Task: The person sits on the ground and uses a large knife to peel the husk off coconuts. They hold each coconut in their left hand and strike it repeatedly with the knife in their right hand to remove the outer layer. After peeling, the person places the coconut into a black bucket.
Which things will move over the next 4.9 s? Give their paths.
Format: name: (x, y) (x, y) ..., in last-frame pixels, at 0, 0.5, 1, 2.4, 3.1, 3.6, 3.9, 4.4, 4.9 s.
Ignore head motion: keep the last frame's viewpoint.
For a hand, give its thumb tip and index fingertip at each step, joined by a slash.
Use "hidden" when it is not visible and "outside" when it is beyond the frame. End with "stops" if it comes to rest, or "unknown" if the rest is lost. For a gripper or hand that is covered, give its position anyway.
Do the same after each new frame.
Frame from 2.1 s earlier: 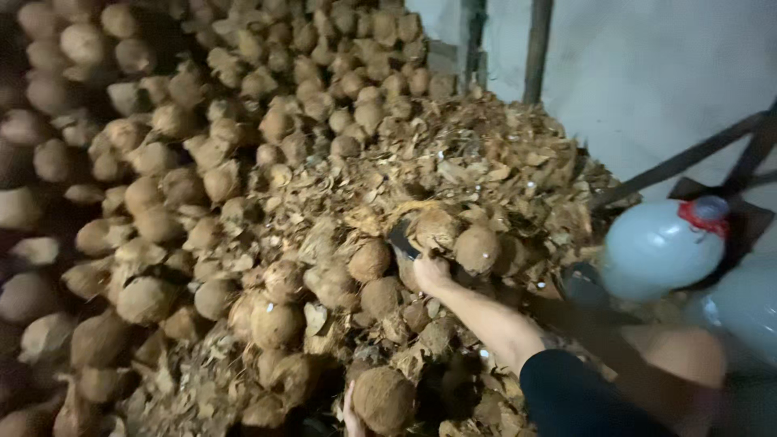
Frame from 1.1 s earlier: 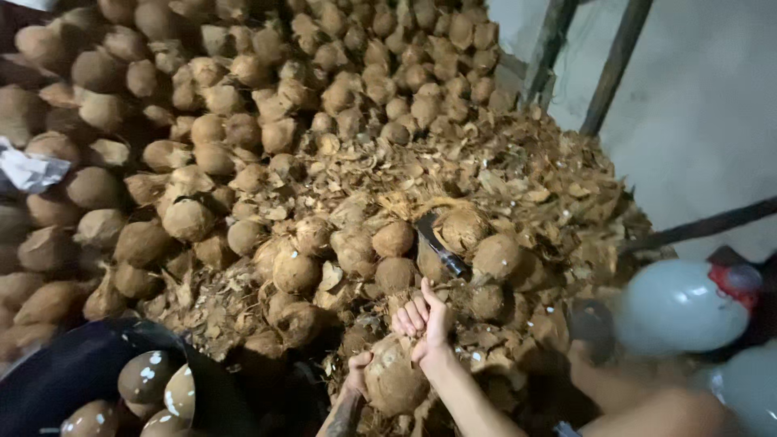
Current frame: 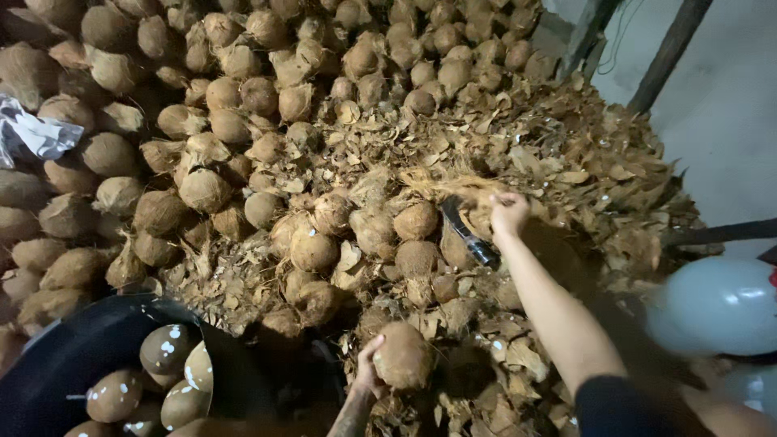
brown coconut: (402, 356) (403, 358) (401, 346) (381, 347) (390, 356) (391, 359) (386, 347) (387, 353) (380, 341)
large curved dark knife: (465, 231) (454, 217) (470, 213) (428, 377) (427, 392) (429, 400) (445, 398) (432, 373) (446, 376)
left hand: (380, 342)/(405, 342) (385, 343)/(408, 341) (370, 327)/(402, 310) (366, 327)/(380, 328) (378, 337)/(384, 329) (377, 340)/(389, 335) (367, 328)/(382, 323) (361, 328)/(381, 329) (352, 336)/(380, 327)
right hand: (490, 197)/(499, 195) (459, 240)/(470, 225) (466, 235)/(468, 233) (429, 434)/(433, 408) outside outside outside outside (448, 435)/outside

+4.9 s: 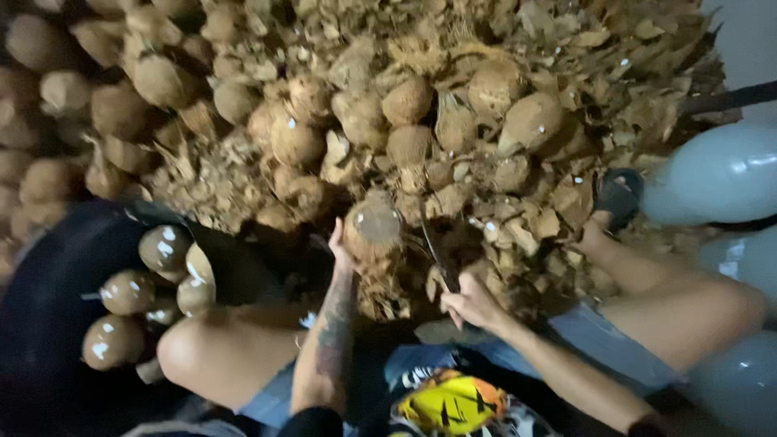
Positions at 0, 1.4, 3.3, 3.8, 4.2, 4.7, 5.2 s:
brown coconut: (373, 228) (381, 226) (377, 228) (396, 250) (394, 236) (377, 228) (373, 238)
large curved dark knife: (438, 257) (459, 257) (392, 272) (364, 292) (487, 244) (433, 249) (425, 260)
left hand: (344, 224)/(373, 215) (366, 217)/(378, 211) (357, 220)/(371, 215) (367, 223)/(406, 222) (372, 220)/(394, 219) (356, 215)/(374, 213) (349, 224)/(370, 219)
right hand: (439, 307)/(460, 331) (440, 332)/(446, 336) (407, 328)/(414, 329) (409, 332)/(416, 321) (482, 286)/(474, 313) (448, 318)/(458, 329) (438, 307)/(454, 320)

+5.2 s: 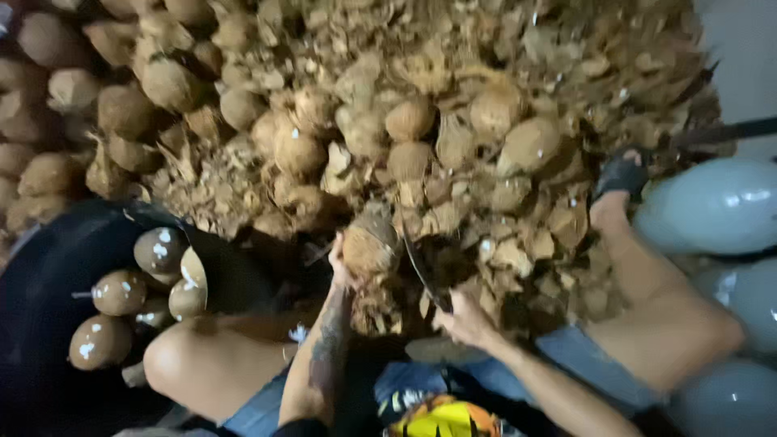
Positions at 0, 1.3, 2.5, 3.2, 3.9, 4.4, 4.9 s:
brown coconut: (370, 245) (367, 238) (369, 244) (369, 241) (368, 231) (375, 241) (361, 229)
large curved dark knife: (421, 269) (452, 234) (475, 351) (421, 290) (436, 263) (418, 280) (440, 280)
left hand: (347, 231)/(368, 226) (339, 225)/(361, 220) (339, 223)/(360, 220) (344, 225)/(359, 222) (335, 219)/(357, 211) (354, 232)/(363, 218) (333, 225)/(349, 215)
right hand: (433, 317)/(449, 330) (438, 312)/(445, 317) (425, 326)/(434, 323) (425, 324)/(436, 339) (433, 305)/(440, 326) (421, 322)/(433, 343) (428, 308)/(433, 322)

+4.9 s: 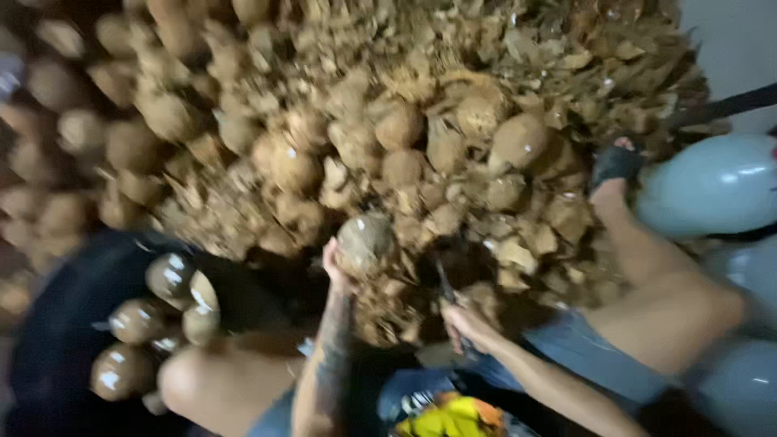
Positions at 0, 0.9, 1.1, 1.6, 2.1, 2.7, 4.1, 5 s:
brown coconut: (365, 245) (372, 254) (368, 248) (377, 253) (378, 256) (373, 256) (376, 262) (361, 243)
large curved dark knife: (447, 289) (490, 347) (446, 299) (421, 279) (432, 275) (445, 302) (517, 363) (450, 273)
left hand: (338, 244)/(353, 233) (344, 247)/(368, 241) (329, 248)/(354, 235) (360, 238)/(374, 237) (352, 245)/(375, 245) (347, 246)/(370, 240) (355, 248)/(370, 240) (329, 244)/(354, 236)
right hand: (438, 317)/(445, 331) (442, 326)/(456, 332) (439, 328)/(448, 344) (430, 313)/(431, 304) (441, 321)/(440, 323) (447, 332)/(451, 332) (440, 329)/(451, 343) (451, 319)/(456, 327)

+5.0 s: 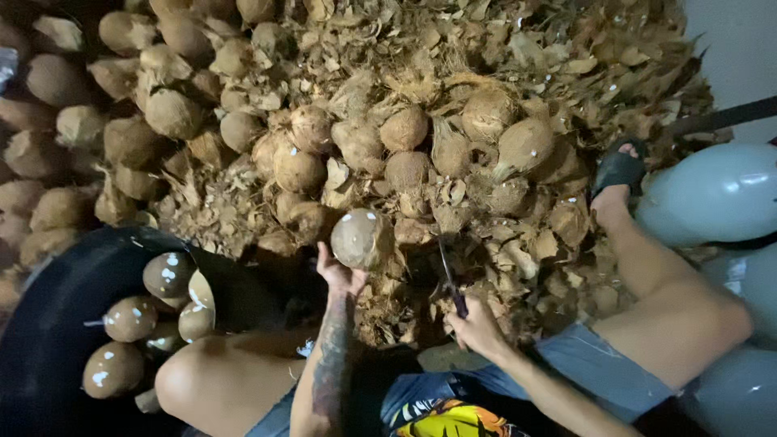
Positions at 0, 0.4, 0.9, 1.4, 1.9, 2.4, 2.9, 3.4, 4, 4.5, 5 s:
brown coconut: (361, 239) (377, 249) (393, 247) (369, 249) (380, 251) (378, 254) (374, 257) (375, 254) (375, 254) (388, 283) (375, 262)
large curved dark knife: (449, 274) (486, 328) (434, 305) (421, 288) (433, 273) (506, 366) (529, 376) (509, 297) (518, 317) (460, 270) (415, 296)
left hand: (329, 239)/(353, 232) (361, 240)/(357, 234) (373, 253)/(383, 227) (348, 237)/(362, 233) (370, 238)/(376, 236) (361, 238)/(368, 232) (364, 243)/(361, 234) (359, 245)/(372, 240) (356, 244)/(377, 242) (370, 252)/(391, 251) (365, 247)/(375, 251)
right hand: (448, 320)/(453, 329) (443, 344)/(436, 343) (425, 340)/(431, 349) (427, 329)/(435, 336) (441, 333)/(453, 342) (432, 321)/(436, 320) (427, 326)/(434, 330) (447, 324)/(451, 337) (439, 326)/(441, 330) (439, 309)/(450, 323) (431, 338)/(440, 343)

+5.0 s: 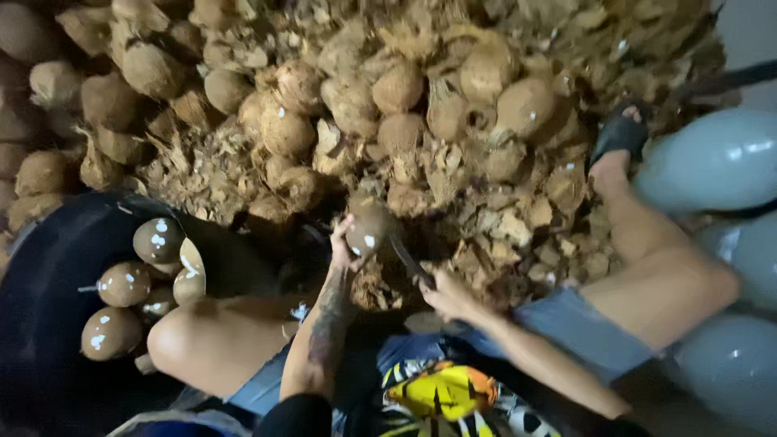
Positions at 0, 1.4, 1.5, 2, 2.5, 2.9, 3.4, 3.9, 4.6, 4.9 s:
brown coconut: (369, 229) (365, 217) (368, 227) (372, 229) (372, 225) (360, 212) (355, 234) (374, 223) (360, 217) (329, 191)
large curved dark knife: (409, 262) (424, 244) (447, 222) (430, 234) (410, 266) (473, 282) (447, 220) (434, 244) (439, 75) (449, 102)
left hand: (359, 215)/(369, 218) (340, 205)/(363, 208) (344, 205)/(369, 206) (358, 211)/(371, 211) (357, 228)/(373, 204) (341, 214)/(354, 195) (330, 217)/(350, 212) (351, 199)/(366, 195) (337, 200)/(355, 198) (300, 177)/(314, 173)
right hand: (425, 303)/(434, 308) (427, 293)/(445, 313) (420, 293)/(444, 309) (433, 295)/(436, 304) (431, 314)/(433, 313) (420, 313)/(433, 315) (443, 272)/(446, 278) (435, 280)/(443, 283) (448, 117)/(461, 102) (393, 138)/(396, 118)

